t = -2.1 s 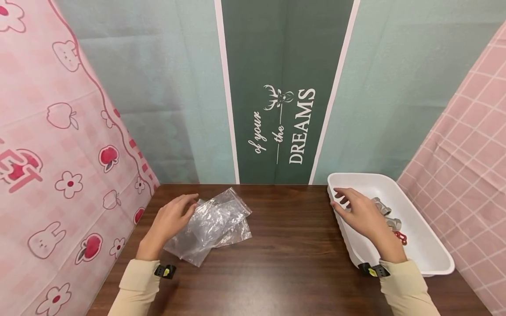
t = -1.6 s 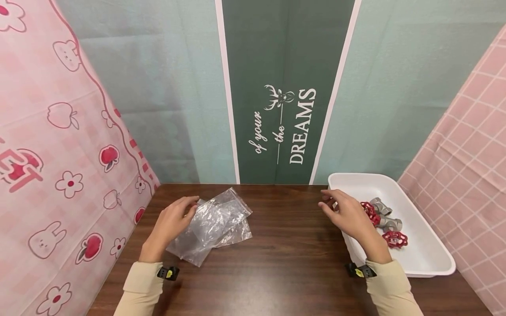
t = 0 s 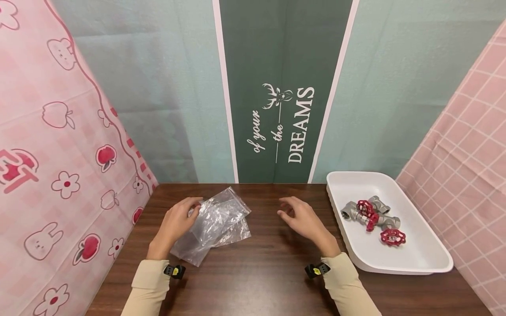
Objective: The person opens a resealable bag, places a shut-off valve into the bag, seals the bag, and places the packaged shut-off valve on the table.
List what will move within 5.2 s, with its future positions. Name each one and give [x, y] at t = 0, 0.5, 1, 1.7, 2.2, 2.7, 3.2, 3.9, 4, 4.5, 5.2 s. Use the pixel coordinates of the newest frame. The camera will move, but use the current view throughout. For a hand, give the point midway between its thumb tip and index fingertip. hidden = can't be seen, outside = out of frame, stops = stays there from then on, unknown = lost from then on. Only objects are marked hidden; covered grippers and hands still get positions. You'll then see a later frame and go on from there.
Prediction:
clear resealable plastic bag: [220, 218] [220, 218] [220, 218] [220, 218] [220, 218] [221, 219] [224, 224] [233, 234] [235, 234] [244, 235] [256, 234]
left hand: [203, 205] [203, 205] [201, 205] [201, 206] [204, 209] [205, 211] [210, 211] [223, 217] [226, 216] [235, 216] [245, 215]
right hand: [284, 209] [273, 210] [264, 212] [257, 211] [252, 211] [253, 213] [254, 216] [259, 210] [261, 210] [267, 208] [278, 205]

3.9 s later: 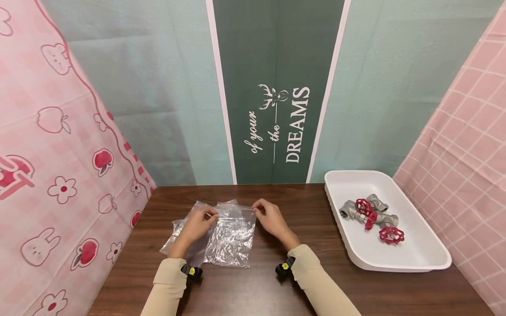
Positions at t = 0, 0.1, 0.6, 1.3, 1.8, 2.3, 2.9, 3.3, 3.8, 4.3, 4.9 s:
clear resealable plastic bag: [232, 235] [234, 235] [242, 236] [254, 235] [258, 236] [261, 234] [263, 233] [263, 237] [264, 241] [265, 245] [261, 241]
left hand: [222, 218] [224, 217] [233, 217] [243, 216] [247, 216] [250, 214] [248, 202] [261, 209] [265, 215] [269, 220] [272, 231]
right hand: [258, 211] [259, 211] [265, 208] [276, 205] [281, 206] [286, 205] [290, 205] [289, 209] [286, 214] [283, 216] [279, 219]

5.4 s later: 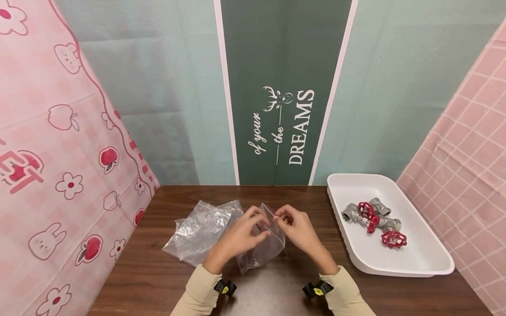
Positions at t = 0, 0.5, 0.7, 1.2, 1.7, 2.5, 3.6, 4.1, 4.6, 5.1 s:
left hand: [274, 233] [269, 234] [266, 230] [265, 230] stops
right hand: [281, 220] [286, 220] [287, 219] [287, 219] [286, 220] [296, 211] [335, 195] [345, 194] [352, 197] [358, 205]

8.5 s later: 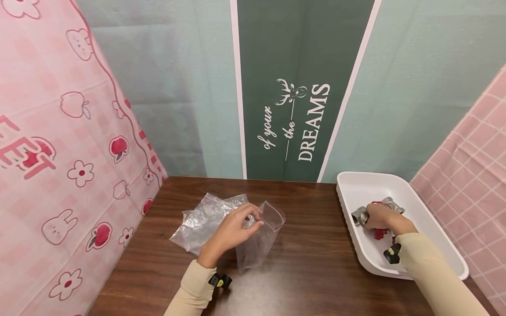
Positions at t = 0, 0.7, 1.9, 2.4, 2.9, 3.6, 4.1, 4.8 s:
metal shut-off valve with red handwheel: [368, 221] [369, 219] [371, 210] [358, 206] [348, 204] [338, 203] [329, 206] [318, 208]
right hand: [380, 229] [379, 226] [379, 219] [365, 214] [356, 212] [346, 209] [338, 212] [329, 214]

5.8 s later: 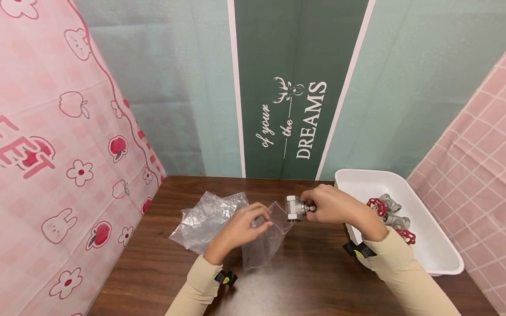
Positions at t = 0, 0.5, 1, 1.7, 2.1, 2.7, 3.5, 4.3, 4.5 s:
clear resealable plastic bag: [264, 236] [264, 237] [263, 238] [264, 238] [265, 239] [266, 241] [267, 242] stops
metal shut-off valve with red handwheel: [304, 209] [299, 215] [295, 219] [291, 226] [291, 228] [290, 231] [287, 235] [282, 239] [281, 240]
left hand: [276, 226] [277, 227] [278, 228] [281, 230] [282, 232] [282, 234] [285, 235] stops
right hand: [314, 214] [309, 219] [307, 224] [302, 231] [303, 234] [302, 236] [293, 238] [293, 243] [292, 243]

